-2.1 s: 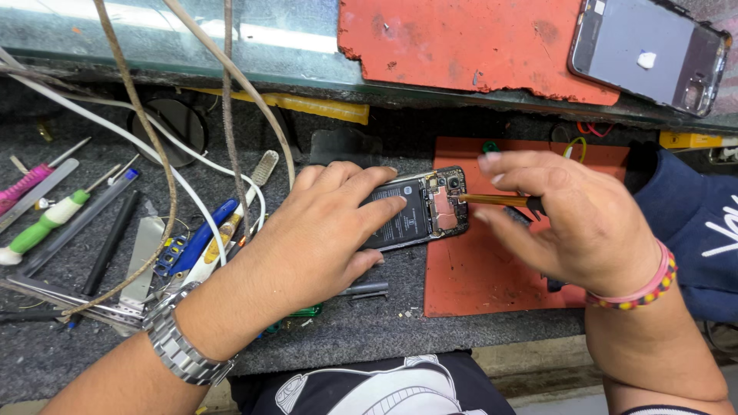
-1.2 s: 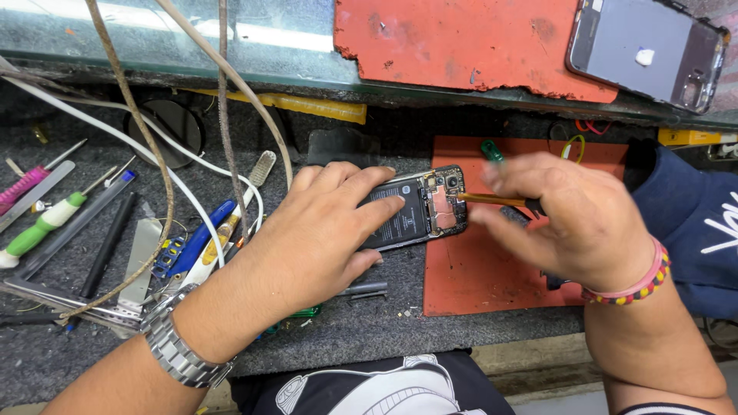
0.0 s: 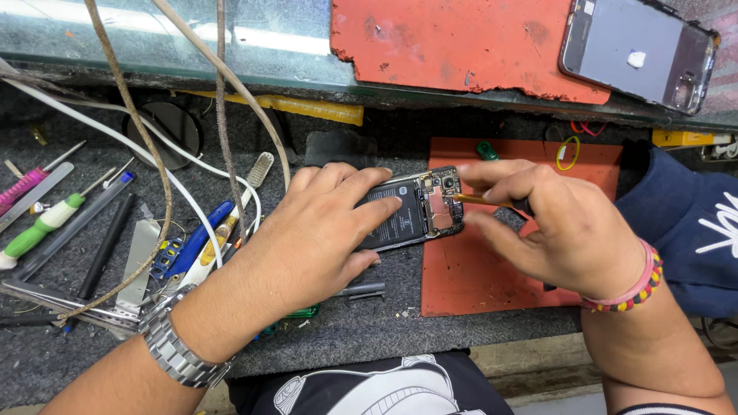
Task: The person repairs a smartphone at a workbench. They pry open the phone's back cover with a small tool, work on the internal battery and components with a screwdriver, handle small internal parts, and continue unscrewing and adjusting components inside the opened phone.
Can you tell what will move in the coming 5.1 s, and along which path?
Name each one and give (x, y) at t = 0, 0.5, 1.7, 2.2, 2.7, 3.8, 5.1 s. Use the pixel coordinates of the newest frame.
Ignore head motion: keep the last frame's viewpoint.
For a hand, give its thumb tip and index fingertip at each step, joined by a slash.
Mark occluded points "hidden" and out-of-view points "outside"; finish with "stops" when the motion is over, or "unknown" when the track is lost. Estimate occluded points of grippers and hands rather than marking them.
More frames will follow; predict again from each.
gold screwdriver with black cap: (494, 201) (494, 207) (556, 176) (508, 127) hidden hidden (502, 194)
left hand: (369, 263)/(396, 200) (369, 265)/(396, 201) (370, 264)/(396, 200) (368, 262)/(394, 198) (371, 252)/(390, 193) (371, 216)/(379, 177) (365, 217)/(369, 190)
right hand: (475, 224)/(506, 198) (467, 214)/(499, 201) (531, 172)/(623, 94) (471, 124)/(477, 115) outside outside (497, 210)/(497, 196)

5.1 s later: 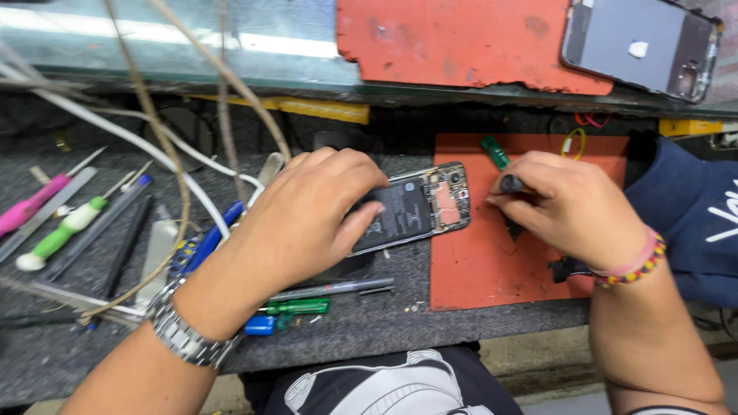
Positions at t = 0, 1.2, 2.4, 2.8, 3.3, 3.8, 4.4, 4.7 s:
opened smartphone with exposed battery: (399, 212) (412, 211) (402, 236) (405, 238) stops
gold screwdriver with black cap: (507, 188) (489, 226) (488, 221) (489, 220) (485, 217) stops
left hand: (373, 213)/(376, 186) (420, 250)/(394, 136) (421, 240)/(395, 182) (425, 245)/(402, 194) (426, 246)/(403, 193) (425, 246)/(404, 193) stops
right hand: (503, 204)/(502, 190) (439, 241)/(424, 224) (453, 230)/(437, 227) (454, 228)/(448, 232) (453, 228)/(457, 236) (454, 226)/(444, 229) (453, 226)/(442, 226) (454, 229)/(438, 224)

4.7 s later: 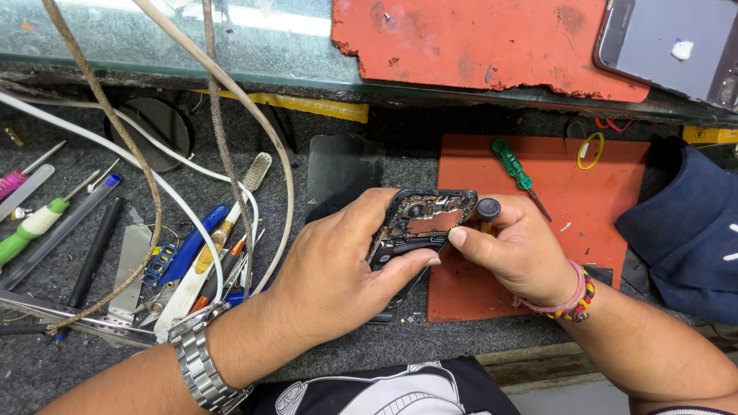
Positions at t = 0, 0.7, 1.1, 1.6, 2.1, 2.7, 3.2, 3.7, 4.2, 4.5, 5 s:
left hand: (430, 263)/(410, 203) (430, 264)/(410, 201) (430, 265)/(409, 202) (431, 263)/(408, 199) (428, 262)/(404, 202) (427, 259)/(406, 202) (422, 254)/(398, 198) (416, 244)/(397, 203) (415, 245)/(393, 203) (419, 248)/(396, 211) (421, 251)/(389, 216)
right hand: (456, 235)/(439, 229) (460, 239)/(442, 227) (462, 233)/(445, 232) (455, 233)/(446, 235) (453, 234)/(446, 237) (455, 238)/(441, 231) (451, 233)/(433, 224) (444, 233)/(435, 213) (447, 231)/(467, 201) (450, 228)/(463, 208) (453, 225)/(465, 217)

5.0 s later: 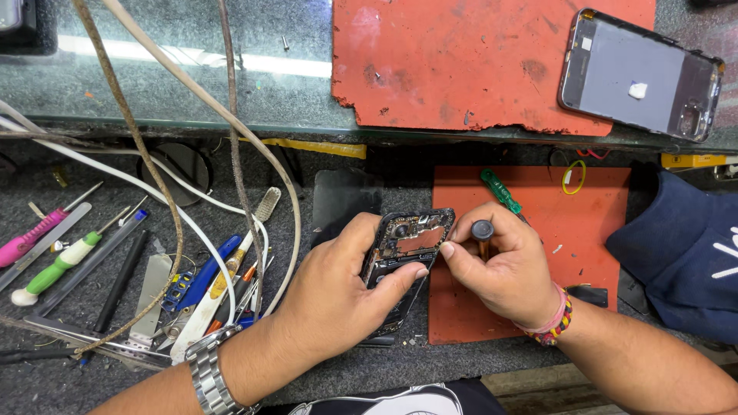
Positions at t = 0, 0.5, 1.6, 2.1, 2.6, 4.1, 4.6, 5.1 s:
opened smartphone with exposed battery: (399, 270) (400, 270) (400, 271) (401, 272) (401, 272) (382, 264) (389, 267) (391, 269)
gold screwdriver with black cap: (483, 242) (485, 245) (482, 237) (484, 234) (485, 235) (462, 256) stops
left hand: (418, 274)/(388, 242) (419, 277)/(393, 243) (422, 275)/(392, 242) (420, 279)/(391, 249) (421, 279)/(396, 249) (392, 234)/(387, 205) (404, 251)/(396, 214) (405, 255)/(397, 219)
right hand: (450, 250)/(461, 241) (451, 247)/(462, 241) (455, 249)/(461, 241) (453, 250)/(463, 246) (452, 252)/(462, 249) (434, 274)/(415, 255) (432, 273)/(426, 271) (437, 276)/(433, 276)

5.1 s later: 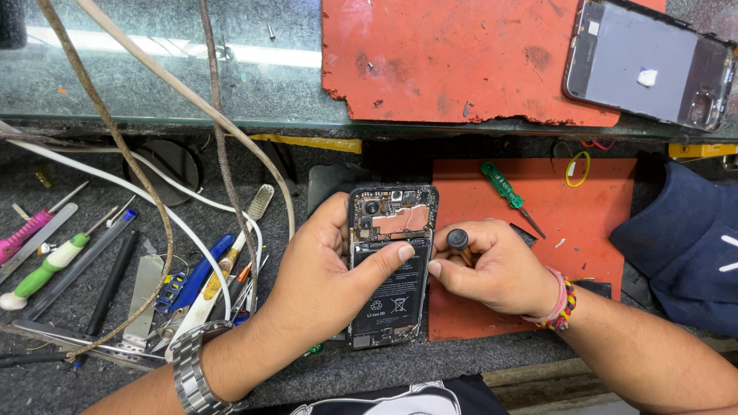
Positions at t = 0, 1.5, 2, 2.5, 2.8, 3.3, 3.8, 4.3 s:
left hand: (403, 252)/(394, 215) (406, 255)/(398, 218) (408, 259)/(399, 222) (410, 261)/(404, 223) (409, 261)/(402, 223) (411, 266)/(401, 229) (410, 259)/(401, 219) (401, 246)/(393, 204)
right hand: (437, 271)/(432, 271) (444, 253)/(427, 251) (442, 253)/(436, 259) (441, 256)/(440, 263) (442, 257)/(442, 264) (442, 256)/(440, 271) (439, 263)/(437, 264) (443, 267)/(425, 250)

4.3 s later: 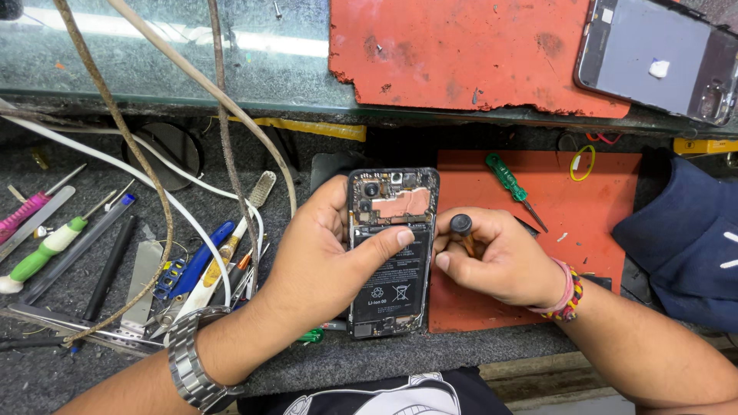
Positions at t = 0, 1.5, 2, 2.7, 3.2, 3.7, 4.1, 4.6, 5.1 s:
opened smartphone with exposed battery: (390, 254) (388, 254) (347, 244) (344, 239) (340, 244) (348, 244) stops
gold screwdriver with black cap: (465, 237) (465, 229) (480, 220) (481, 196) (467, 198) (465, 221) (467, 228) (465, 257) (478, 239)
left hand: (404, 236)/(396, 195) (414, 241)/(407, 195) (382, 238)/(374, 148) (375, 229)/(386, 168) (344, 229)/(327, 204) (383, 231)/(358, 202) (376, 232)/(364, 201) (366, 236)/(364, 205) (361, 234)/(344, 197)
right hand: (444, 260)/(427, 242) (448, 244)/(437, 250) (504, 178)/(460, 202) (492, 197)/(479, 184) (479, 195)/(469, 184) (480, 210)/(460, 203) (473, 215)/(453, 210) (457, 268)/(477, 247) (446, 245)/(468, 240)

